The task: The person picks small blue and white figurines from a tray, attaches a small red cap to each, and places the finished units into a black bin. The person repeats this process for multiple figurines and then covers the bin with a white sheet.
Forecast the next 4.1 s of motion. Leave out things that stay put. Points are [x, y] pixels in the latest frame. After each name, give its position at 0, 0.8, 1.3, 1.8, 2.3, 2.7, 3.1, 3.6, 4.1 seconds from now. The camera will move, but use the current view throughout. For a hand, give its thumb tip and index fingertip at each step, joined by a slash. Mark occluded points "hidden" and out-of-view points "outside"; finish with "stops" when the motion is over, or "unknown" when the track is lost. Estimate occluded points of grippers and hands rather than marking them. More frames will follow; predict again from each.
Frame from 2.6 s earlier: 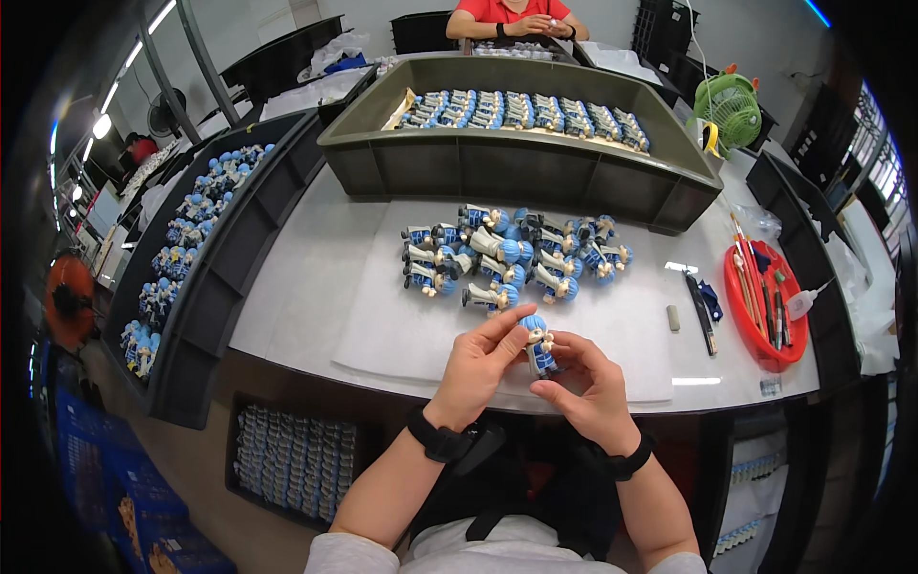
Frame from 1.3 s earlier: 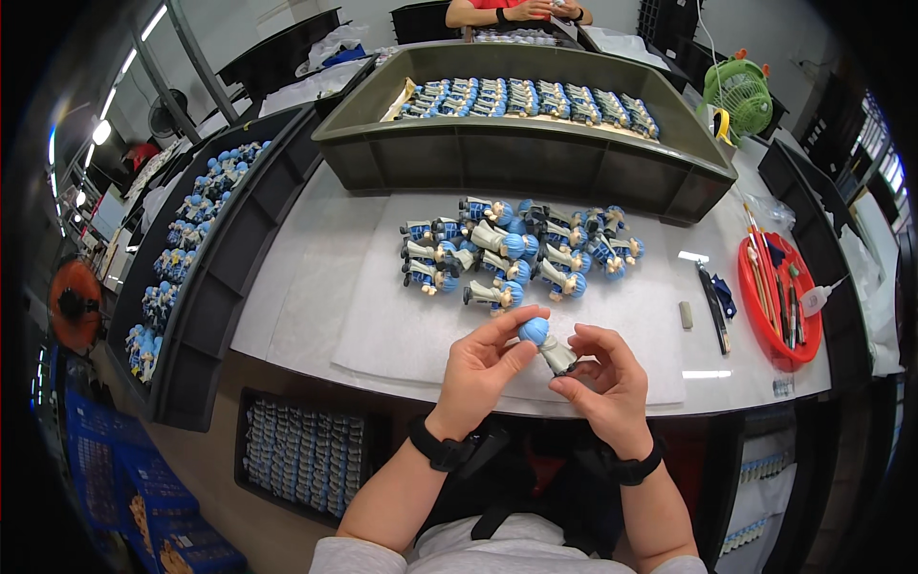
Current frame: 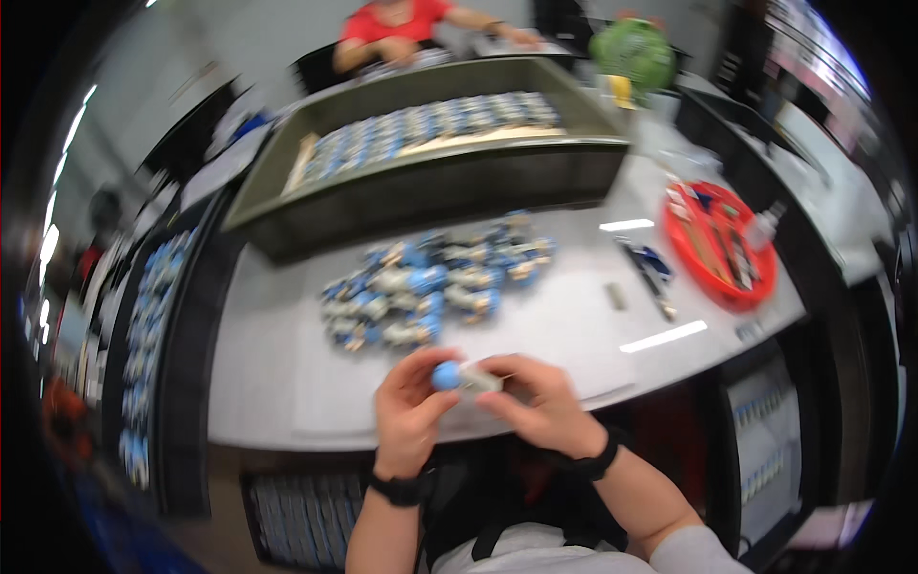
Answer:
blue-haired figurine: [465, 377] [806, 421] [770, 451] hidden hidden hidden hidden hidden hidden
blue-haired figurine: [407, 280] [407, 280] [407, 280] [407, 280] [407, 280] [407, 280] [416, 279] [470, 377] [473, 374]
left hand: [454, 399]/[436, 350] [431, 383]/[424, 365] [425, 388]/[424, 371] [444, 381]/[441, 365] [359, 308]/[361, 278] [374, 298]/[376, 272] [416, 289]/[424, 268] [435, 364]/[451, 340] [449, 366]/[454, 336]
right hand: [480, 403]/[476, 369] [804, 427]/[808, 425] [772, 459]/[775, 454] [790, 417]/[798, 414] [700, 380]/[697, 361] [505, 404]/[493, 388] [488, 392]/[480, 375] [496, 389]/[480, 364] [486, 411]/[489, 359]

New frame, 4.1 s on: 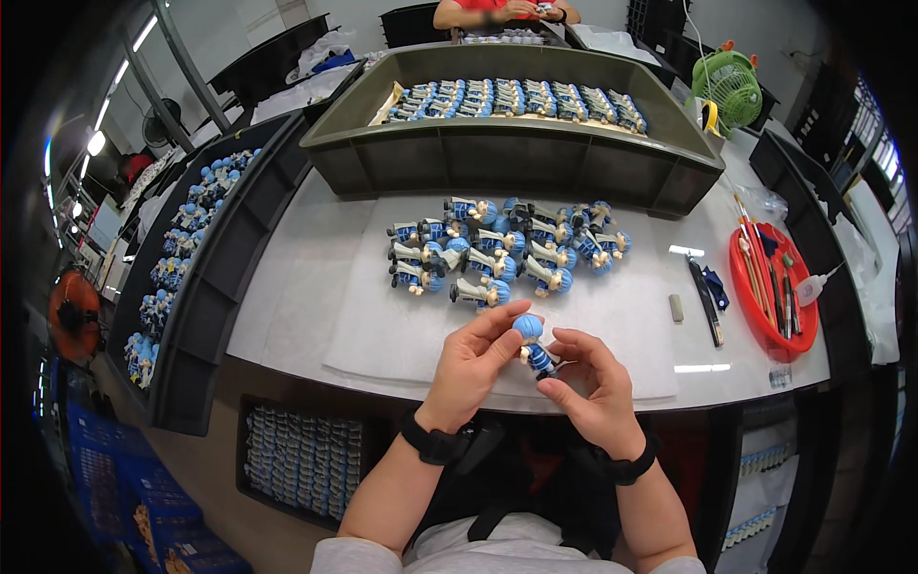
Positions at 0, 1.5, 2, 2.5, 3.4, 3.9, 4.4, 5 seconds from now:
blue-haired figurine: [535, 346] [536, 331] [532, 330] [549, 342] [551, 341] [552, 342] [587, 338] [799, 509]
left hand: [517, 331]/[528, 303] [510, 326]/[522, 302] [506, 325]/[520, 304] [517, 409]/[436, 305] unknown
right hand: [540, 385]/[557, 334] [537, 388]/[566, 325] [544, 382]/[562, 326] [562, 357]/[561, 329] [569, 352]/[573, 320] [570, 355]/[573, 323] [603, 350]/[601, 319] [790, 515]/[796, 516]

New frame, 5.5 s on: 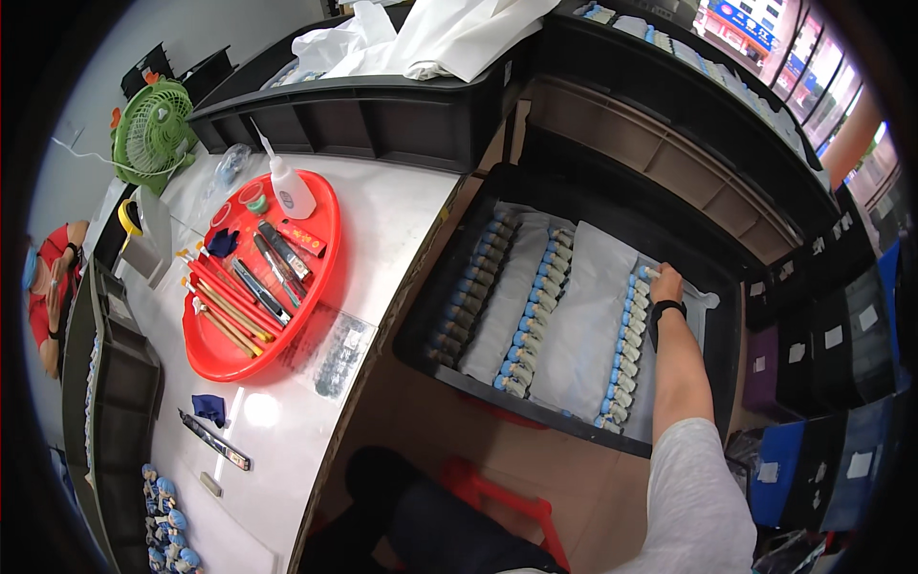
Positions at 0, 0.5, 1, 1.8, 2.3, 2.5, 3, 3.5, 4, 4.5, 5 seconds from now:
white paper sheet: [585, 321] [585, 321] [591, 332] [654, 339] [642, 341] [636, 345] [637, 347] [650, 345] [647, 346] [622, 335] [618, 322]
right hand: [657, 276]/[657, 270] [652, 269]/[652, 260] [575, 286]/[594, 298] [680, 320]/[678, 308] [650, 281]/[658, 270] [648, 282]/[662, 278] [655, 264]/[656, 271] [666, 289]/[673, 290] [666, 353]/[676, 318] [632, 317]/[626, 310] [636, 394]/[608, 376]

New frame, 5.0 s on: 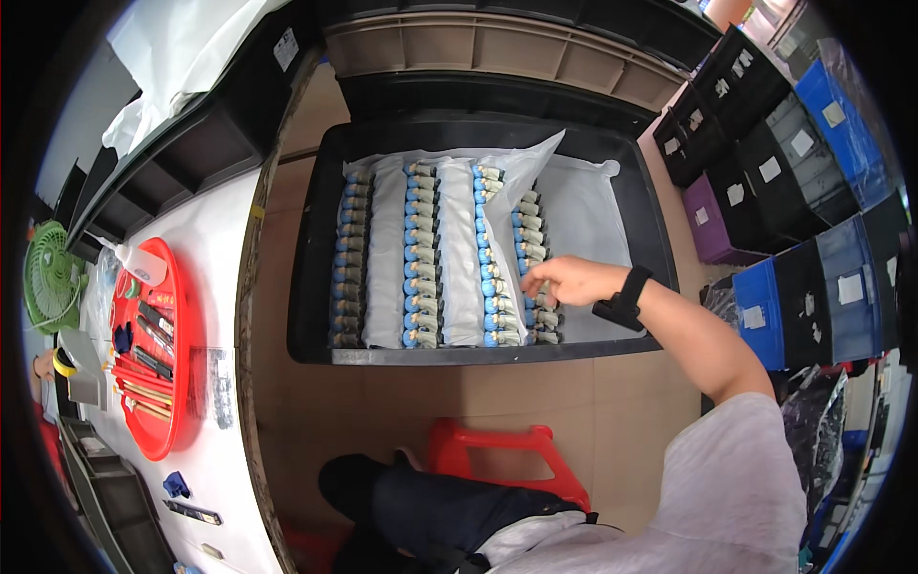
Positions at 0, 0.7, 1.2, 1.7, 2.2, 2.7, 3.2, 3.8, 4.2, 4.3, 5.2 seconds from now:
white paper sheet: [508, 230] [508, 230] [526, 258] [539, 243] [472, 219] [491, 234] [549, 241] [549, 237] [549, 232] [552, 233] [549, 247]
right hand: [556, 294]/[519, 286] [556, 296]/[532, 286] [534, 252]/[524, 236] [528, 224]/[514, 209] [469, 233]/[454, 210] [523, 269]/[519, 220] [585, 283]/[584, 248] [558, 234]/[562, 219] [555, 241]/[561, 248] [561, 236]/[569, 242] [525, 171]/[536, 166]

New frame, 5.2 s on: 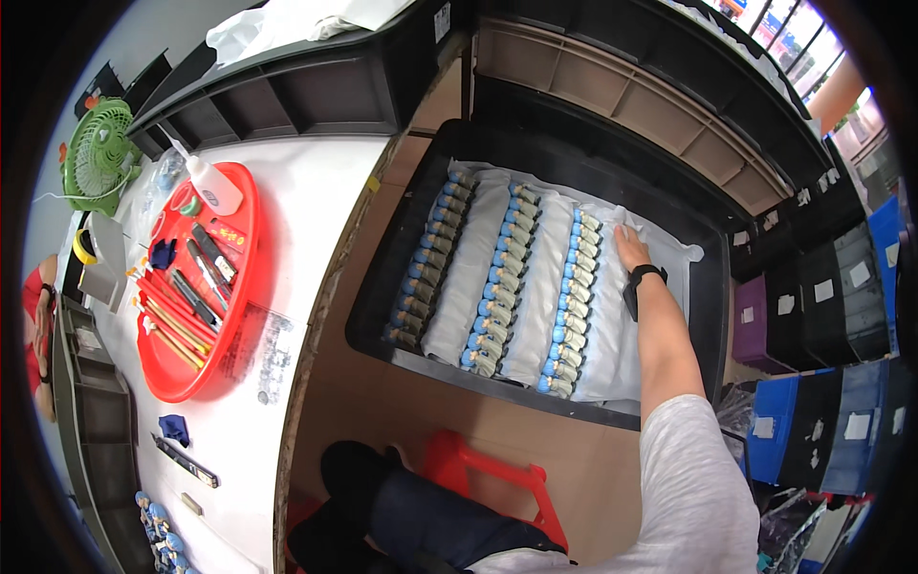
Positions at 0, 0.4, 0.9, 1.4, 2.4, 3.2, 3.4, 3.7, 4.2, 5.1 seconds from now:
white paper sheet: hidden hidden hidden [417, 0] [417, 0] outside outside outside [593, 125] [661, 309]
left hand: outside outside outside outside outside outside [359, 13]/[344, 6] outside [378, 36]/[382, 18] [665, 357]/[671, 290]
right hand: [615, 226]/[625, 223] [618, 286]/[620, 290] [620, 394]/[617, 395] [628, 309]/[630, 302] [625, 249]/[608, 271] outside outside outside [725, 169]/[725, 173] [725, 400]/[721, 399]

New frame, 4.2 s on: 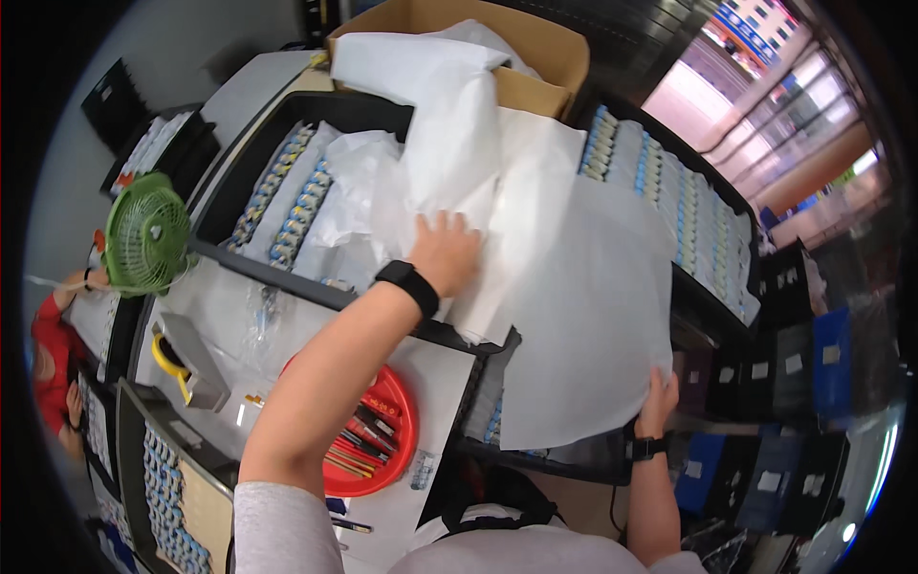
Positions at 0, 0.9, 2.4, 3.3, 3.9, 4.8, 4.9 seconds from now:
white paper sheet: [591, 319] [609, 411] [622, 411] [638, 407] [635, 405] stops
left hand: [479, 274]/[477, 241] [604, 445]/[614, 410] [588, 454]/[561, 439] [589, 462]/[584, 452] [588, 461]/[593, 449] [587, 463]/[584, 459] [588, 463]/[585, 461]
right hand: [658, 370]/[660, 364] [643, 467]/[641, 465] [659, 408]/[673, 402] [622, 412]/[621, 391] [585, 414]/[592, 391] [590, 401]/[595, 383] [592, 400]/[596, 382]

